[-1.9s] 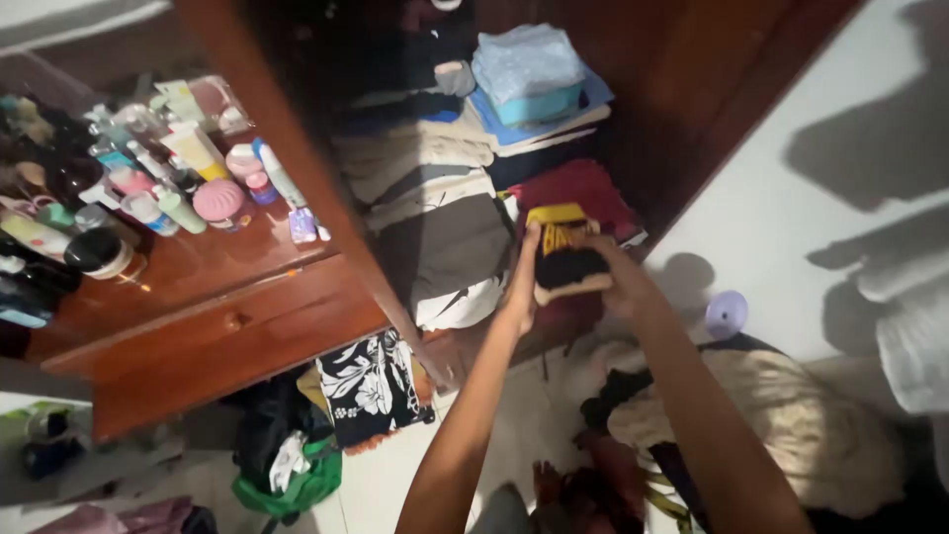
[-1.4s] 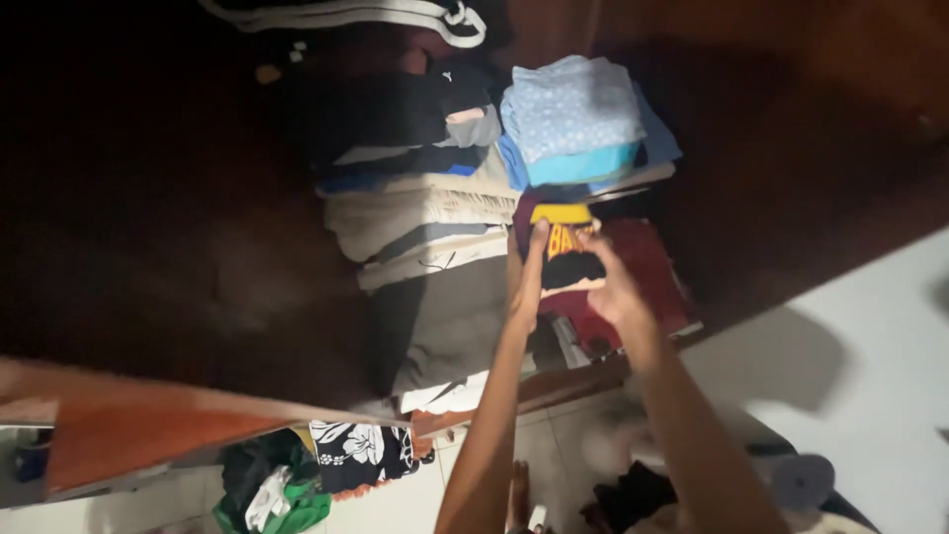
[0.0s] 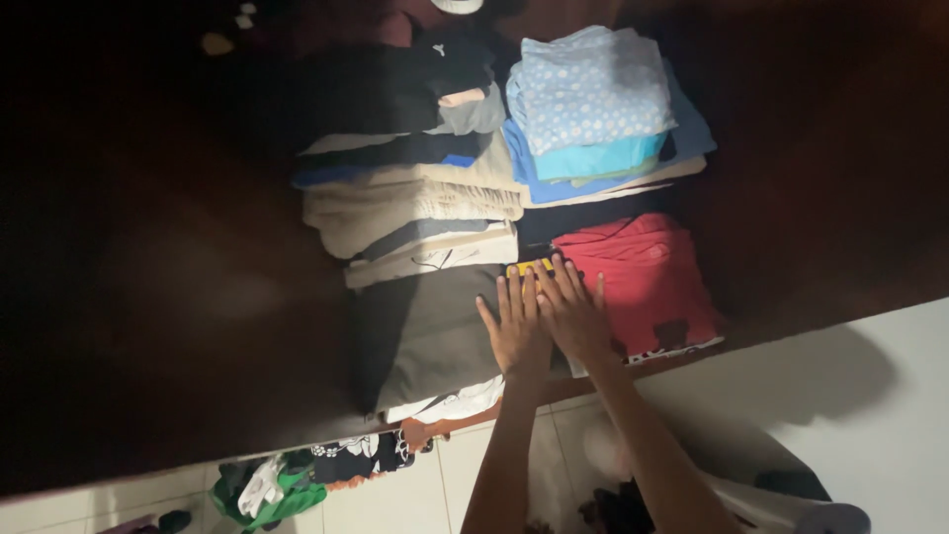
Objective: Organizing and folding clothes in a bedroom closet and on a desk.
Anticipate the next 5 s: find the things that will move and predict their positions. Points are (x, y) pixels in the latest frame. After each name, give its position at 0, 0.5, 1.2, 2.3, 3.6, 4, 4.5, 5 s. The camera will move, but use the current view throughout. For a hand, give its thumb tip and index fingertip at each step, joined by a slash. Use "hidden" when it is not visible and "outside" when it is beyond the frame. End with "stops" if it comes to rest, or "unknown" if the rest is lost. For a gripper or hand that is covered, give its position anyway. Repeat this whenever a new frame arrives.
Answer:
folded black and yellow clothes bundle: (531, 273) (531, 319) hidden hidden hidden hidden hidden hidden
left hand: (541, 303)/(527, 271) (388, 455)/(382, 411) outside unknown
right hand: (541, 299)/(542, 264) (526, 383)/(513, 347) outside outside outside outside outside outside

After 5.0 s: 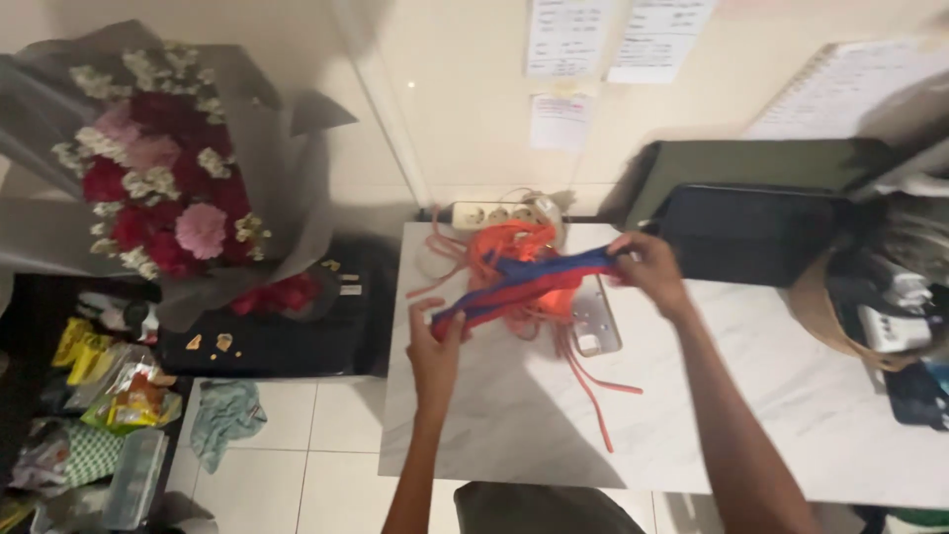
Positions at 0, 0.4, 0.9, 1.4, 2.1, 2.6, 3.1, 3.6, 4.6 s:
blue briefs with red waistband: (526, 282) (690, 273) (676, 414) (685, 356) (671, 348) (708, 355) (760, 363) stops
bright orange bikini top: (519, 255) (519, 255) (519, 255) (519, 255) (519, 255) (519, 255) (519, 255) (522, 259) (576, 249)
left hand: (461, 313)/(442, 303) (573, 240)/(571, 252) (600, 394)/(598, 401) (627, 353)/(619, 340) (665, 339)/(648, 336) (708, 337)/(673, 325) (620, 339)/(618, 323) (497, 282)/(477, 276) (462, 293)/(460, 287)
right hand: (620, 258)/(612, 252) (824, 306)/(820, 283) (783, 410)/(776, 419) (735, 348)/(749, 336) (686, 351)/(667, 351) (716, 350)/(710, 336) (766, 347)/(805, 338) (524, 302)/(571, 251) (587, 260)/(576, 242)

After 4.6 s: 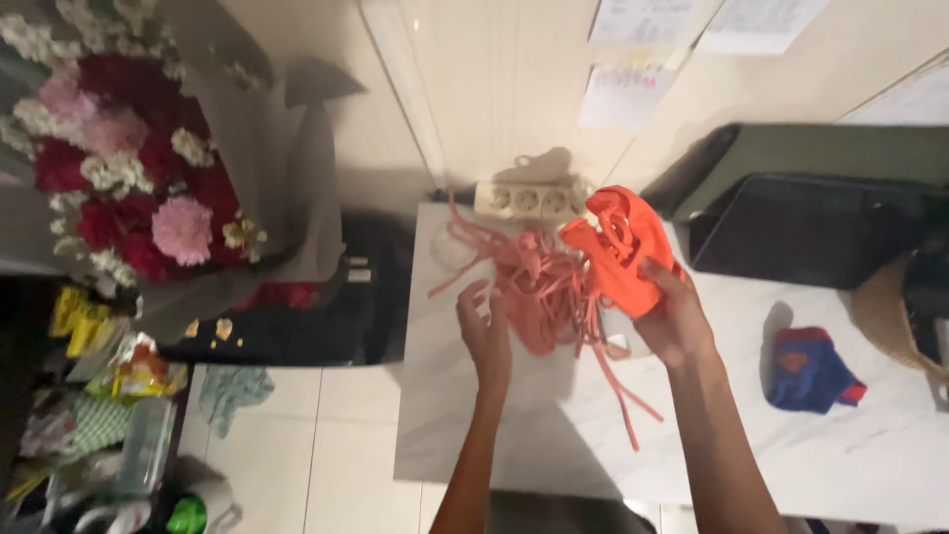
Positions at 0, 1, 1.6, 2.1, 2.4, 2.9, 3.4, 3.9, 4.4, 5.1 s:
bright orange bikini top: (626, 249) (733, 328) (643, 359) (623, 357) (664, 358) (706, 393) (714, 357) (765, 357) (809, 380) (769, 351)
left hand: (492, 294)/(488, 285) (588, 318)/(597, 292) (567, 353)/(551, 312) (526, 325)/(521, 326) (557, 347)/(552, 313) (609, 401)/(601, 364) (586, 315)/(597, 308) (831, 410)/(811, 356) (736, 389)/(711, 309) (765, 430)/(803, 398)
right hand: (645, 269)/(629, 243) (875, 337)/(843, 319) (761, 371)/(773, 360) (704, 379)/(697, 362) (769, 374)/(773, 362) (811, 390)/(809, 360) (836, 359)/(811, 339) (772, 331)/(743, 328) (866, 359)/(814, 343) (784, 342)/(766, 326)

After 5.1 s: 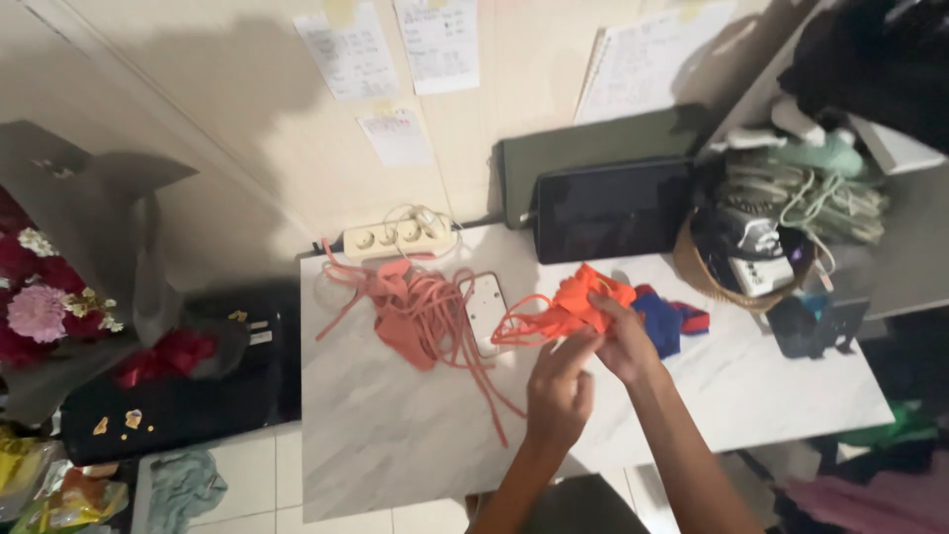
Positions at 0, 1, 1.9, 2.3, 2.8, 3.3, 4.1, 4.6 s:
bright orange bikini top: (581, 304) (653, 315) (664, 315) stops
salmon pink string bikini top: (421, 313) (421, 313) (421, 313) (388, 312) (373, 352) (353, 348) (307, 237) (435, 184)
salmon pink string bikini bottom: (387, 282) (387, 282) (387, 282) (387, 282) (351, 333) (415, 334) stops
clear phone case: (486, 313) (486, 313) (486, 313) (484, 290) (494, 257) (487, 255) stops
left hand: (585, 369)/(597, 331) (635, 320)/(605, 304) (546, 329)/(537, 295) (429, 349)/(416, 314) (412, 398)/(399, 364) (322, 361)/(315, 337) (326, 200)/(326, 170) (302, 245)/(310, 194)
right hand: (595, 294)/(586, 286) (652, 302)/(665, 285) (578, 300)/(578, 279) (513, 301)/(521, 294) (490, 273)/(505, 276) (401, 339)/(397, 326) (432, 293)/(437, 195) (570, 158)/(531, 110)

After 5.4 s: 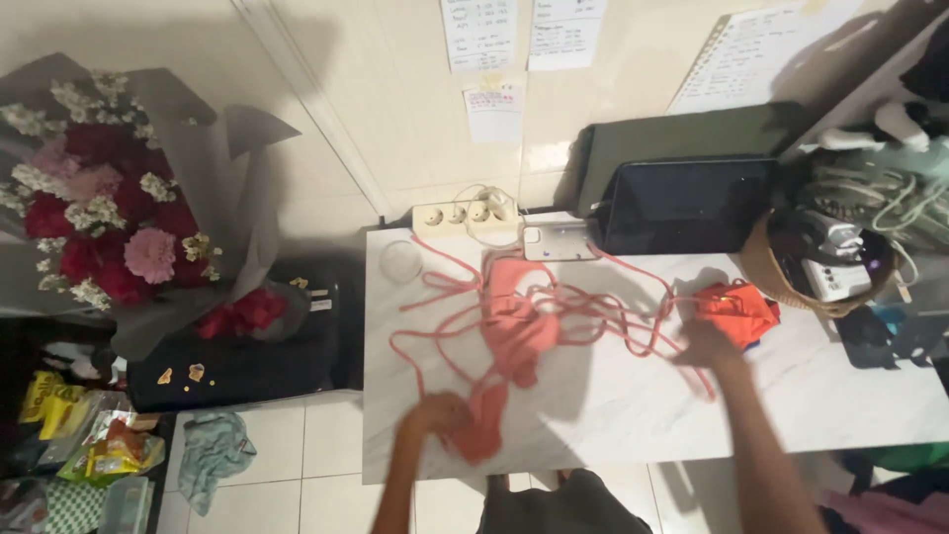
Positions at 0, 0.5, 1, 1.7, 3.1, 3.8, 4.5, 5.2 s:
salmon pink string bikini top: (497, 378) (515, 338) (590, 327) (665, 247) (636, 365) (612, 375) (669, 337) (727, 327)
left hand: (470, 400)/(474, 394) (503, 371)/(483, 353) (597, 344)/(582, 318) (678, 334)/(647, 245) (627, 267)/(614, 261) (573, 370)/(557, 377) (635, 343)/(624, 339) (594, 316)/(596, 338)
right hand: (667, 361)/(672, 341) (552, 357)/(548, 335) (589, 345)/(589, 325) (692, 217)/(648, 211) (640, 298)/(620, 312) (600, 429)/(591, 352) (692, 318)/(640, 297) (718, 299)/(686, 302)

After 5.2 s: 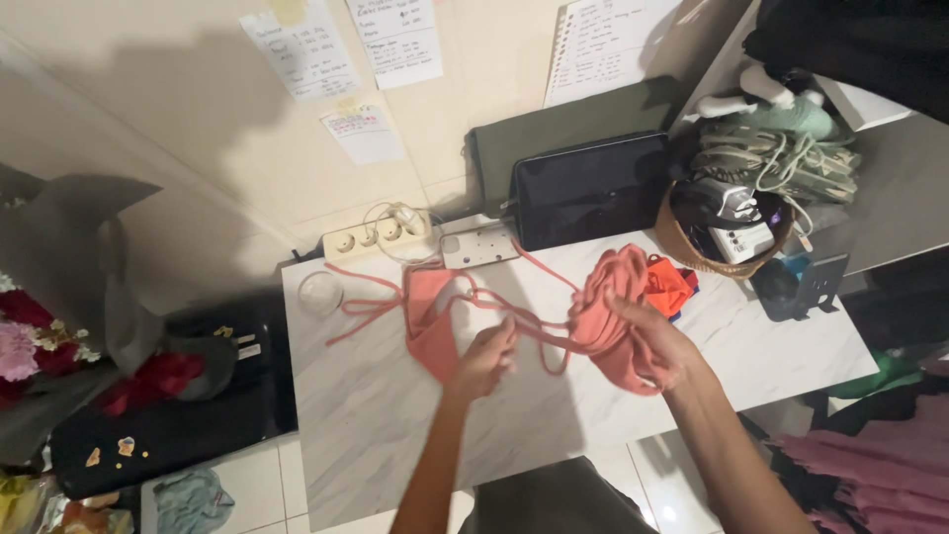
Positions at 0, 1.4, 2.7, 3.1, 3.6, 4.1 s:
salmon pink string bikini top: (620, 319) (666, 267) (612, 306) stops
salmon pink string bikini bottom: (430, 320) (430, 320) (439, 376) (214, 176) (430, 374) (440, 363)
left hand: (515, 318)/(522, 339) (639, 295)/(641, 258) (347, 369)/(336, 355) (6, 301)/(16, 287) (359, 435)/(358, 429) (360, 350)/(360, 350)
right hand: (614, 290)/(588, 296) (669, 265)/(696, 255) (513, 307)/(504, 307) (453, 148)/(429, 143) (524, 359)/(519, 352) (529, 308)/(531, 305)

